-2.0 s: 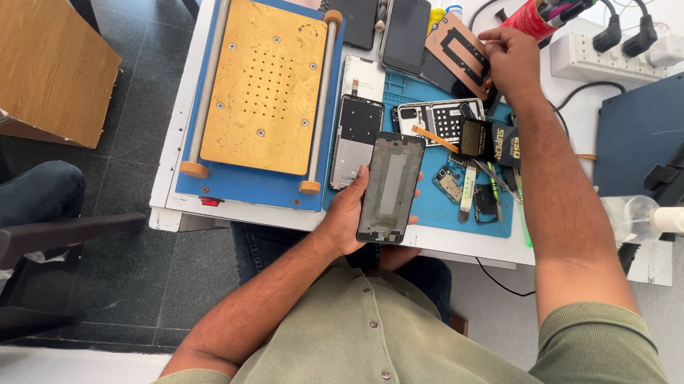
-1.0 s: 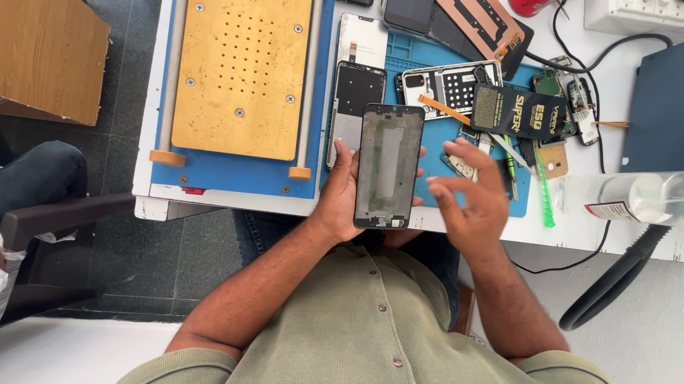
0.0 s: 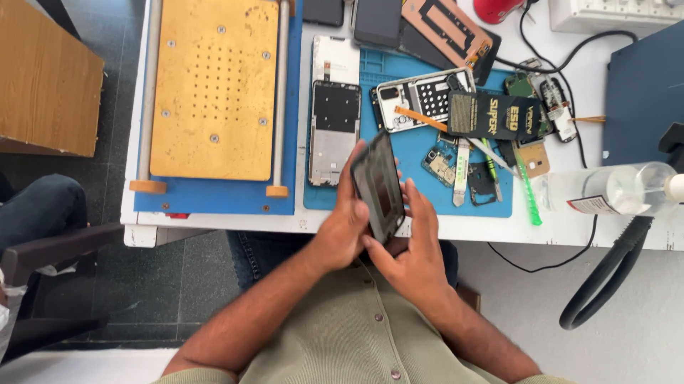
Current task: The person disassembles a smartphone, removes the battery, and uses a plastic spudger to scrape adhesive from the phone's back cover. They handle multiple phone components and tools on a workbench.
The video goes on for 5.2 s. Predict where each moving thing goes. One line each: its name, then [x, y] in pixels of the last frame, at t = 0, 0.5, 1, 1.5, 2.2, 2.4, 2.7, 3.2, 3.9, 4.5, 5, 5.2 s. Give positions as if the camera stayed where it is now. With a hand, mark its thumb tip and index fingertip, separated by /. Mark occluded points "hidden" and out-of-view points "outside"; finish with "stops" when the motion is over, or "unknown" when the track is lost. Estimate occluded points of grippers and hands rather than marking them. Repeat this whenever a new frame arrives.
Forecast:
dark phone frame: [378, 187] [548, 193] [579, 212] [556, 228] [542, 228] [544, 225] [536, 210] [540, 156] [521, 213] [502, 214] [447, 163] [427, 158]
phone motherboard: [439, 165] [439, 165] [447, 169] [439, 176] [411, 105] [404, 102] stops
flat metal pry tool: [461, 173] [461, 173] [461, 173] [461, 173] [461, 173] [461, 173] [489, 176] [489, 162] [478, 176] stops
black plastic board cover: [483, 183] [483, 183] [483, 183] [483, 183] [483, 183] [483, 183] [482, 185] [476, 186] [469, 188] stops
left hand: [359, 204]/[360, 143] [366, 250]/[362, 197] [437, 191]/[442, 168] [438, 191]/[433, 160] [437, 170]/[423, 127] [453, 199]/[446, 172] [466, 200]/[474, 164] [469, 176]/[480, 152] [413, 257]/[424, 232] [417, 250]/[422, 229] [426, 244]/[431, 228] [428, 252]/[437, 226]
right hand: [365, 245]/[411, 182] [540, 253]/[576, 183] [564, 276]/[611, 209] [554, 287]/[593, 222] [546, 285]/[572, 220] [548, 282]/[571, 219] [542, 264]/[564, 205] [541, 209]/[564, 145] [480, 280]/[555, 218] [487, 279]/[549, 221] [449, 211]/[502, 149] [430, 202]/[475, 143]

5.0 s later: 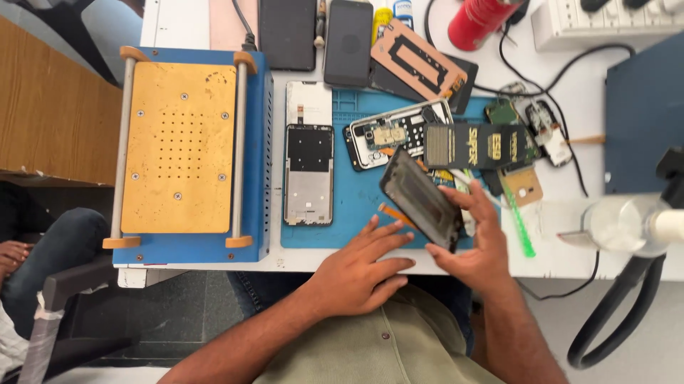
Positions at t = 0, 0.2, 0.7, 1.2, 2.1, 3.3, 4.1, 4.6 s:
dark phone frame: [421, 199] [400, 194] [401, 197] [384, 209] [387, 218] stops
silver tweezers: [470, 181] [470, 181] [470, 181] [470, 181] hidden [483, 148] [498, 227] hidden
left hand: [403, 284]/[409, 267] [406, 293]/[415, 265] [396, 296]/[406, 277] [363, 287]/[368, 280] [335, 251]/[336, 238] [329, 252]/[335, 241] [339, 252]/[341, 244] [331, 256]/[331, 248]
right hand: [429, 248]/[477, 184] [411, 238]/[446, 179] [403, 245]/[443, 202] [395, 252]/[417, 206] [427, 226]/[429, 182] [491, 181]/[495, 173] [480, 214]/[479, 213] [550, 97]/[564, 80]

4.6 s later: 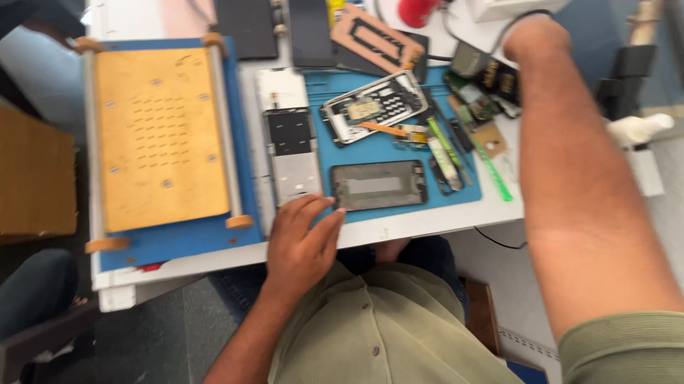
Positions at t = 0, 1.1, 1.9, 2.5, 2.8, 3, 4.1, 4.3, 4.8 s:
yellow curved tweezers: hidden hidden [492, 231] [492, 228] [488, 212] [468, 200] [478, 172] [473, 163] [452, 182]
left hand: [338, 221]/[338, 211] [339, 221]/[337, 210] [385, 151]/[379, 146] [358, 182]/[358, 168] [374, 236]/[366, 203] [382, 253]/[369, 208] [377, 259]/[376, 204] [374, 254]/[375, 199] [380, 245]/[370, 197]

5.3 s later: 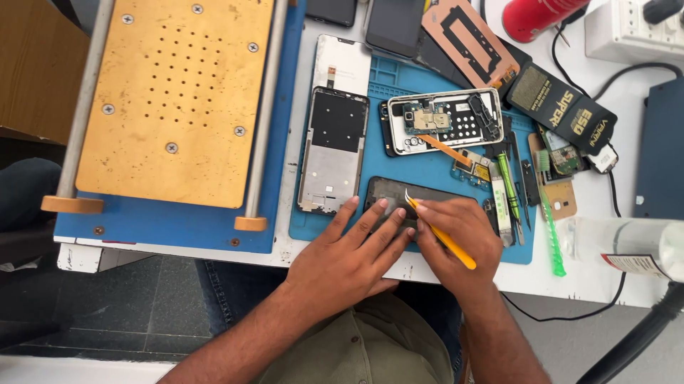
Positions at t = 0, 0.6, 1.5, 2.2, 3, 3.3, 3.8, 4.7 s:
yellow curved tweezers: [442, 235] [454, 232] [440, 233] [412, 223] [457, 203] [480, 189] [444, 195] [422, 190]
right hand: [419, 217]/[420, 204] [430, 213]/[431, 206] [420, 214]/[419, 203] [392, 215]/[385, 203] [430, 201]/[436, 186] [455, 184]/[467, 166] [416, 194]/[425, 184] [399, 185]/[401, 182]

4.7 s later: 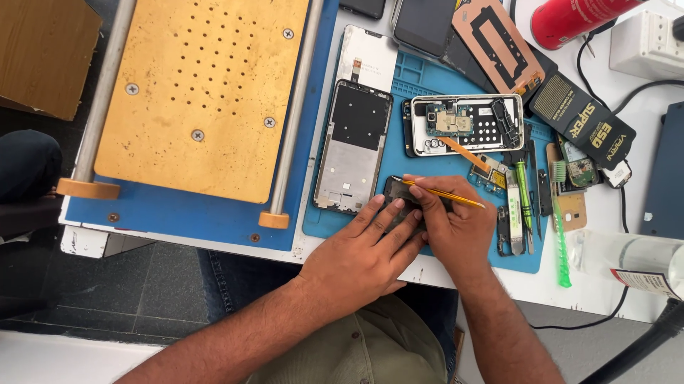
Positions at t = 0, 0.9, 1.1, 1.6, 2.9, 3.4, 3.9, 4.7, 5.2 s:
dark phone frame: [417, 205] [413, 202] [413, 202] [429, 214] [403, 205] [434, 216] [402, 202] stops
yellow curved tweezers: [440, 193] [440, 200] [445, 203] [476, 205] [435, 204] [516, 220] [442, 193] stops
left hand: [402, 287]/[420, 234] [405, 289]/[417, 232] [405, 291]/[415, 233] [407, 274]/[419, 233] [410, 255]/[423, 230] [414, 258]/[432, 231] [415, 267]/[428, 228] [416, 267]/[424, 230] [416, 261]/[425, 231]
right hand: [417, 186]/[419, 184] [413, 189]/[415, 184] [416, 188]/[422, 186] [453, 190]/[456, 192] [418, 194]/[414, 188] [481, 206]/[480, 200] [414, 189]/[415, 186] stops

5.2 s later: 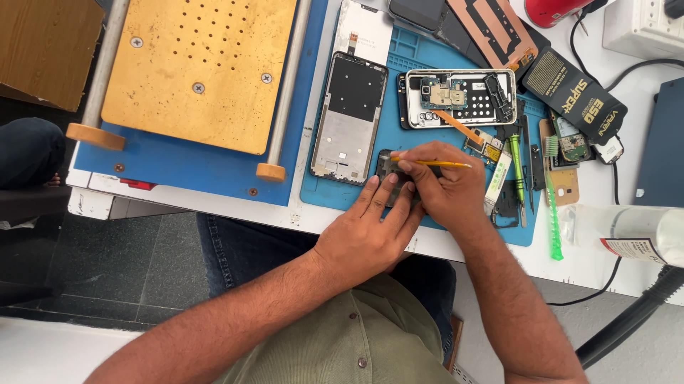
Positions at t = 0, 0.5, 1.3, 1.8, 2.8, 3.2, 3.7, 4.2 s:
left hand: [410, 229]/[419, 199] [408, 225]/[417, 199] [411, 234]/[417, 199] [411, 234]/[417, 200] [407, 224]/[416, 198] [408, 225]/[415, 201] [407, 227]/[415, 201] [411, 252]/[420, 201]
right hand: [405, 158]/[404, 156] [406, 162]/[405, 162] [405, 165]/[404, 164] [407, 160]/[405, 161] [404, 163]/[405, 159] [405, 156]/[407, 152] [403, 160]/[405, 157] [417, 155]/[419, 153]

